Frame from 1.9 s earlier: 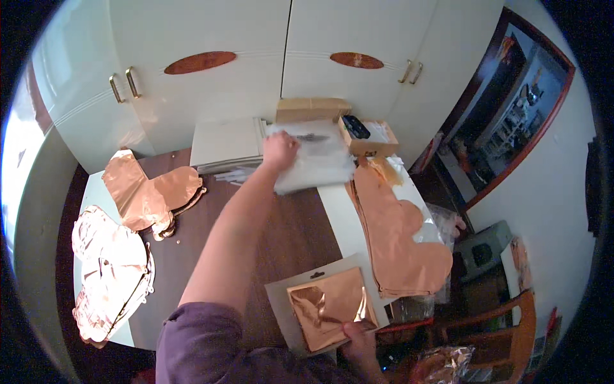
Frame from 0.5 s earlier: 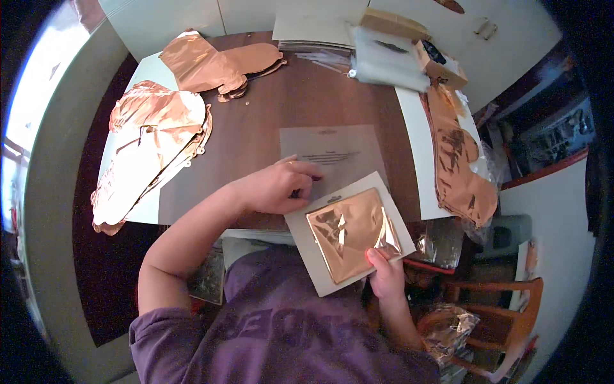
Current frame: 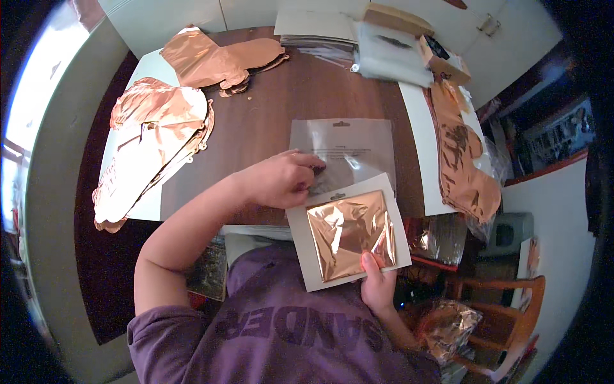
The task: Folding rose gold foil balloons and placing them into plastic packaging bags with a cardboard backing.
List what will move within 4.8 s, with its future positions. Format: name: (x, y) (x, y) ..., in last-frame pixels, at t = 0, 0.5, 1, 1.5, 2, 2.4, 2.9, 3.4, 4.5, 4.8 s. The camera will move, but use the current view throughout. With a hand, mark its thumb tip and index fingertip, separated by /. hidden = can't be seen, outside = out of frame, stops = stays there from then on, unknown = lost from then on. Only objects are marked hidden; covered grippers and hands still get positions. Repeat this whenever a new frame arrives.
folded rose gold balloons on cardboard backing: (349, 234) (349, 232) (342, 227) (340, 229) (349, 224) (334, 217) (331, 222) (316, 227) (315, 224) (322, 210)
clear plastic packaging bag: (343, 158) (342, 154) (335, 153) (332, 153) (341, 150) (333, 144) (319, 146) (310, 173) (315, 220) (322, 207)
left hand: (303, 194)/(300, 187) (308, 198)/(308, 183) (304, 188)/(302, 178) (296, 189)/(299, 180) (307, 187)/(309, 180) (322, 196)/(324, 182) (298, 212)/(300, 192) (286, 223)/(287, 202) (282, 265)/(254, 218) (285, 257)/(256, 209)
right hand: (365, 253)/(362, 256) (358, 254)/(369, 238) (351, 251)/(353, 243) (353, 250)/(354, 243) (359, 246)/(356, 249) (345, 237)/(341, 234) (341, 245)/(335, 242) (329, 260)/(323, 251) (345, 260)/(358, 224) (344, 259)/(369, 214)

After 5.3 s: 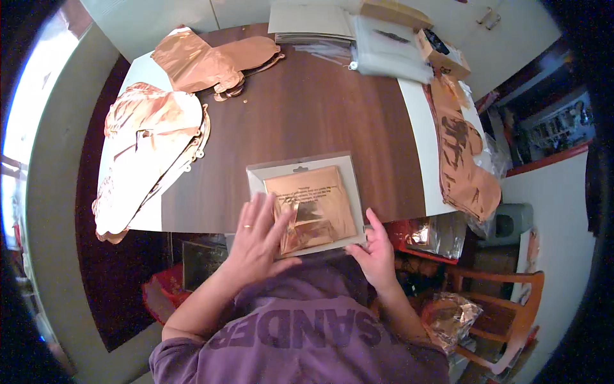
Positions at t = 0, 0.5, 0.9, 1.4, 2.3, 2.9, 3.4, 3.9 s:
folded rose gold balloons on cardboard backing: (307, 206) (308, 200) (308, 198) (315, 198) (308, 190) (307, 185) (303, 178) (303, 178)
clear plastic packaging bag: (307, 204) (308, 198) (308, 196) (315, 196) (308, 189) (307, 184) (303, 178) (303, 178)
left hand: (293, 257)/(284, 208) (292, 252)/(295, 207) (321, 198)/(295, 151) (311, 239)/(303, 186) (292, 237)/(297, 203) (276, 242)/(301, 223) (306, 235)/(320, 207) (305, 232)/(318, 210)
right hand: (347, 247)/(367, 210) (341, 246)/(354, 222) (331, 247)/(326, 235) (331, 238)/(321, 232) (343, 228)/(324, 235) (345, 222)/(321, 233) (344, 257)/(341, 264) (333, 66)/(337, 65)

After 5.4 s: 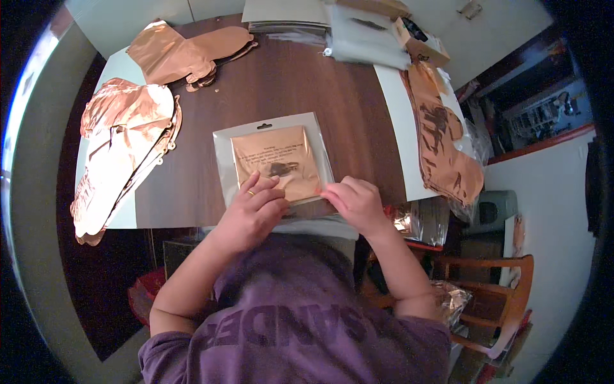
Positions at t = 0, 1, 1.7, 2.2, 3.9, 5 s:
folded rose gold balloons on cardboard backing: (274, 163) (274, 163) (274, 163) (274, 163) (284, 186) (341, 168)
clear plastic packaging bag: (274, 163) (274, 163) (274, 163) (274, 163) (284, 186) (341, 164)
thin white straw: (305, 201) hidden hidden (280, 207) (285, 233) hidden
thin adhesive liner strip: hidden (333, 209) (312, 243) hidden hidden hidden
left hand: (281, 213)/(284, 202) (302, 230)/(317, 208) (303, 237)/(314, 209) (201, 246)/(195, 250) (242, 233)/(236, 234) (283, 249)/(306, 235)
right hand: (325, 199)/(327, 185) (338, 223)/(340, 217) (320, 254)/(325, 250) (324, 225)/(329, 219) (322, 226)/(333, 222) (409, 178)/(399, 156)

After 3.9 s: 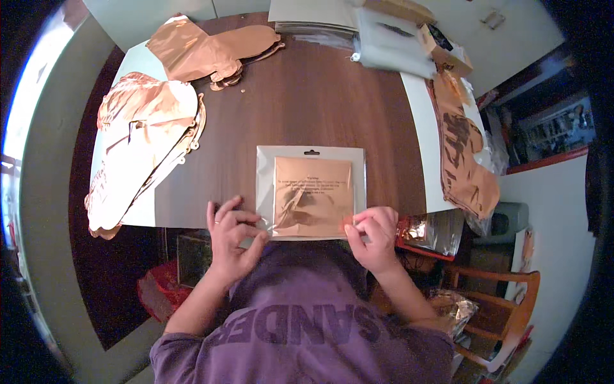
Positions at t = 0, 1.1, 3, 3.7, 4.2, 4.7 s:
folded rose gold balloons on cardboard backing: (312, 194) (370, 180) hidden hidden hidden hidden
clear plastic packaging bag: (312, 194) (371, 177) hidden hidden hidden hidden
rose gold letter A balloon: (141, 144) (141, 144) (138, 144) (140, 138) (133, 140) (128, 138)
left hand: (263, 235)/(257, 237) (305, 254)/(329, 242) (142, 190)/(145, 185) (126, 196)/(126, 190) (137, 183)/(131, 185) (147, 188)/(144, 171)
right hand: (343, 233)/(355, 230) (433, 193)/(425, 171) (448, 223)/(451, 211) (398, 227)/(404, 218) (248, 193)/(252, 186) (144, 137)/(141, 139)

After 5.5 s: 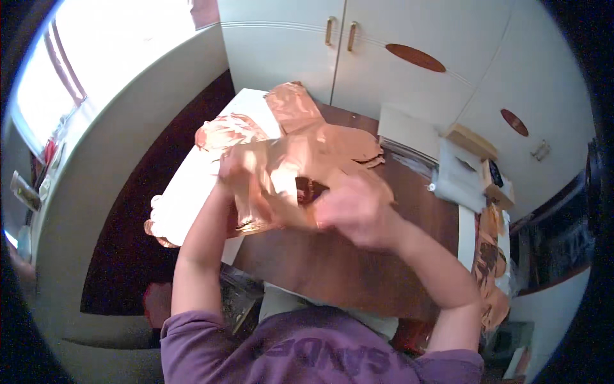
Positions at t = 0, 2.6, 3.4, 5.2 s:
rose gold letter A balloon: (302, 182) (349, 247) stops
rose gold lobed letter balloon: (491, 269) (537, 261) (402, 247) (406, 229)
rose gold angular letter balloon: (321, 130) (321, 130) (337, 140) (330, 133)
left hand: (246, 161)/(239, 146) (450, 260)/(460, 240) (343, 187)/(349, 175) (344, 160)/(334, 155)
right hand: (333, 221)/(319, 220) (558, 242)/(552, 244) (400, 218)/(410, 205) (351, 152)/(350, 154)

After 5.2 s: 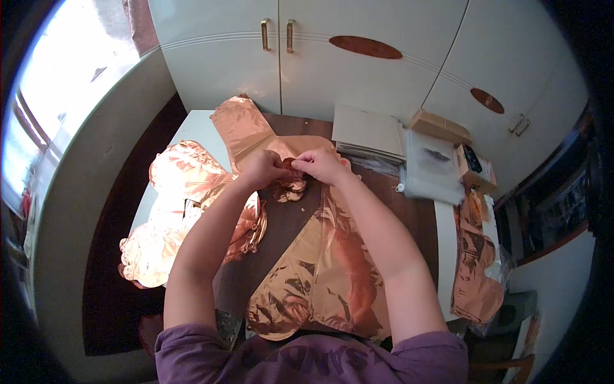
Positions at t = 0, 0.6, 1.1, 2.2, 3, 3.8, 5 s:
rose gold angular letter balloon: (272, 146) (266, 144) (261, 134) (149, 39) (369, 257) (368, 275) (371, 280)
left hand: (288, 174)/(277, 171) (287, 167)/(284, 162) (243, 99)/(239, 101) (125, 18)/(121, 19) (320, 300)/(328, 270) (323, 294)/(329, 269) (336, 299)/(348, 270)
right hand: (294, 164)/(294, 165) (291, 160)/(298, 160) (285, 183)/(299, 165) (281, 157)/(295, 128) (381, 319)/(380, 311) (374, 334)/(371, 327) (390, 329)/(380, 335)

